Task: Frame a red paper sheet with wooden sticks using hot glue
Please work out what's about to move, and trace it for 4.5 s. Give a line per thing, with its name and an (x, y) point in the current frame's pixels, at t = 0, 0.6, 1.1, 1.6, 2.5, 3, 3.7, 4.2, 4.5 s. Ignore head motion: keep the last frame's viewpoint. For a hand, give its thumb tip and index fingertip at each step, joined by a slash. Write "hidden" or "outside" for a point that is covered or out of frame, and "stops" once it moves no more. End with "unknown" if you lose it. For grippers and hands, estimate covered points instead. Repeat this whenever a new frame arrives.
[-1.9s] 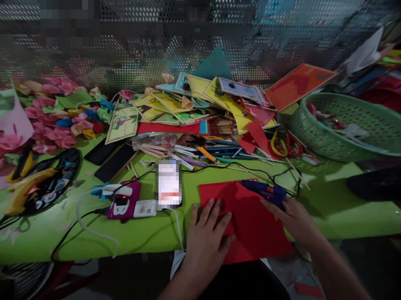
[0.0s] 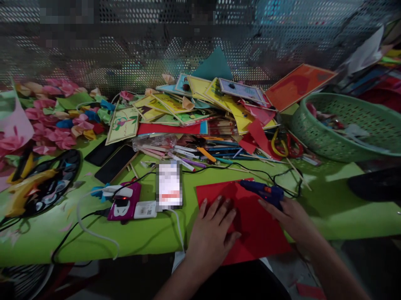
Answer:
blue hot glue gun: (267, 192) (267, 192) (271, 192) (271, 192) (270, 191) (278, 190) stops
right hand: (260, 201)/(265, 212) (261, 201)/(264, 209) (265, 201)/(272, 213) (264, 200)/(271, 212) (264, 200)/(271, 211) (271, 199)/(281, 212) stops

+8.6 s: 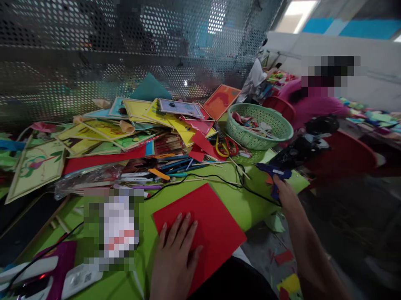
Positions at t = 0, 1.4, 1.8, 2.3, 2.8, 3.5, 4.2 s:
thin wooden stick: hidden hidden (197, 185) (185, 205) (186, 203) (183, 201) (182, 201)
left hand: (194, 243)/(197, 221) (206, 251)/(200, 227) (206, 244)/(198, 224) (206, 246)/(198, 224) (205, 245)/(197, 223) (202, 239)/(191, 214) (200, 239)/(191, 214)

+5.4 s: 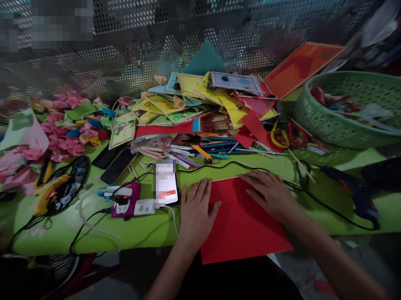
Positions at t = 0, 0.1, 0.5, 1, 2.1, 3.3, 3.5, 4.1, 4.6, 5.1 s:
left hand: (217, 200)/(211, 181) (217, 200)/(211, 181) (217, 199)/(212, 181) (216, 199)/(212, 181) (196, 201)/(195, 187) (200, 197)/(198, 182) (206, 198)/(205, 183) (209, 198)/(207, 182) (203, 201)/(200, 183) (202, 200)/(198, 185)
right hand: (249, 188)/(238, 175) (249, 188)/(239, 175) (249, 188)/(240, 176) (249, 189)/(240, 177) (234, 194)/(223, 183) (256, 183)/(246, 172) (259, 186)/(249, 176) (250, 189)/(244, 176) (252, 190)/(244, 176) (242, 195)/(235, 179)

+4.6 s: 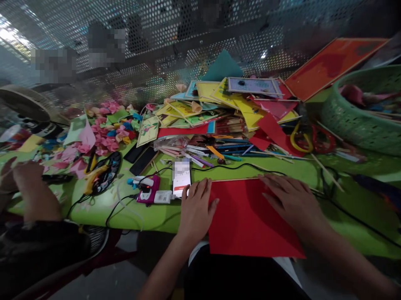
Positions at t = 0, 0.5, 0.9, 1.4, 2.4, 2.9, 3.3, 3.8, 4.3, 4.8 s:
red paper sheet: (249, 217) (249, 217) (249, 217) (249, 217) (253, 219) (252, 226) (254, 224) (250, 216) stops
thin wooden stick: (235, 179) (235, 179) (235, 179) (235, 179) (233, 182) (224, 189) (219, 202) (214, 208) stops
thin wooden stick: hidden hidden hidden hidden hidden hidden hidden hidden (313, 163) (303, 167)
left hand: (215, 197)/(212, 180) (214, 196)/(210, 182) (215, 196)/(213, 182) (219, 195)/(218, 180) (212, 189)/(218, 187) (204, 203)/(213, 197) (215, 217)/(219, 207) (220, 199)/(226, 188) (219, 199)/(222, 188) (225, 200)/(225, 186)
right hand: (265, 192)/(258, 177) (255, 196)/(248, 180) (255, 194)/(247, 180) (271, 187)/(263, 176) (271, 188)/(263, 178) (280, 206)/(268, 191) (266, 215)/(255, 195) (274, 187)/(265, 180) (302, 176)/(303, 182) (302, 174)/(302, 177)

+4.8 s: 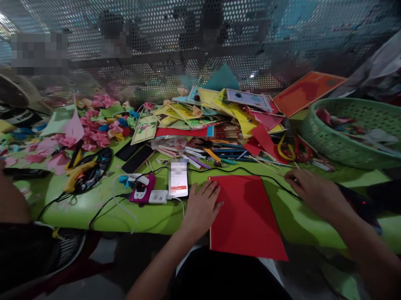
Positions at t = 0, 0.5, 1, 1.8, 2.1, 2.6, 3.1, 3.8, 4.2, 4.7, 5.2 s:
thin wooden stick: (288, 172) (234, 181) (232, 179) (239, 176) (239, 175) (240, 173) (250, 172) (233, 179) (232, 179) (234, 178) (238, 176)
left hand: (221, 200)/(221, 188) (222, 201)/(221, 188) (222, 200)/(222, 186) (222, 194)/(220, 178) (221, 195)/(221, 181) (229, 191)/(229, 181) (233, 179)/(235, 182) (209, 187)/(212, 181) (214, 193)/(216, 184) (217, 191)/(220, 180) (216, 190)/(218, 179)
right hand: (288, 178)/(287, 181) (252, 184)/(246, 183) (254, 182)/(242, 180) (265, 177)/(261, 178) (263, 177)/(260, 178) (266, 180)/(266, 183) (272, 185)/(269, 175) (255, 181)/(252, 181) (246, 179)/(243, 180) (248, 177)/(243, 176) (265, 178)/(262, 179)

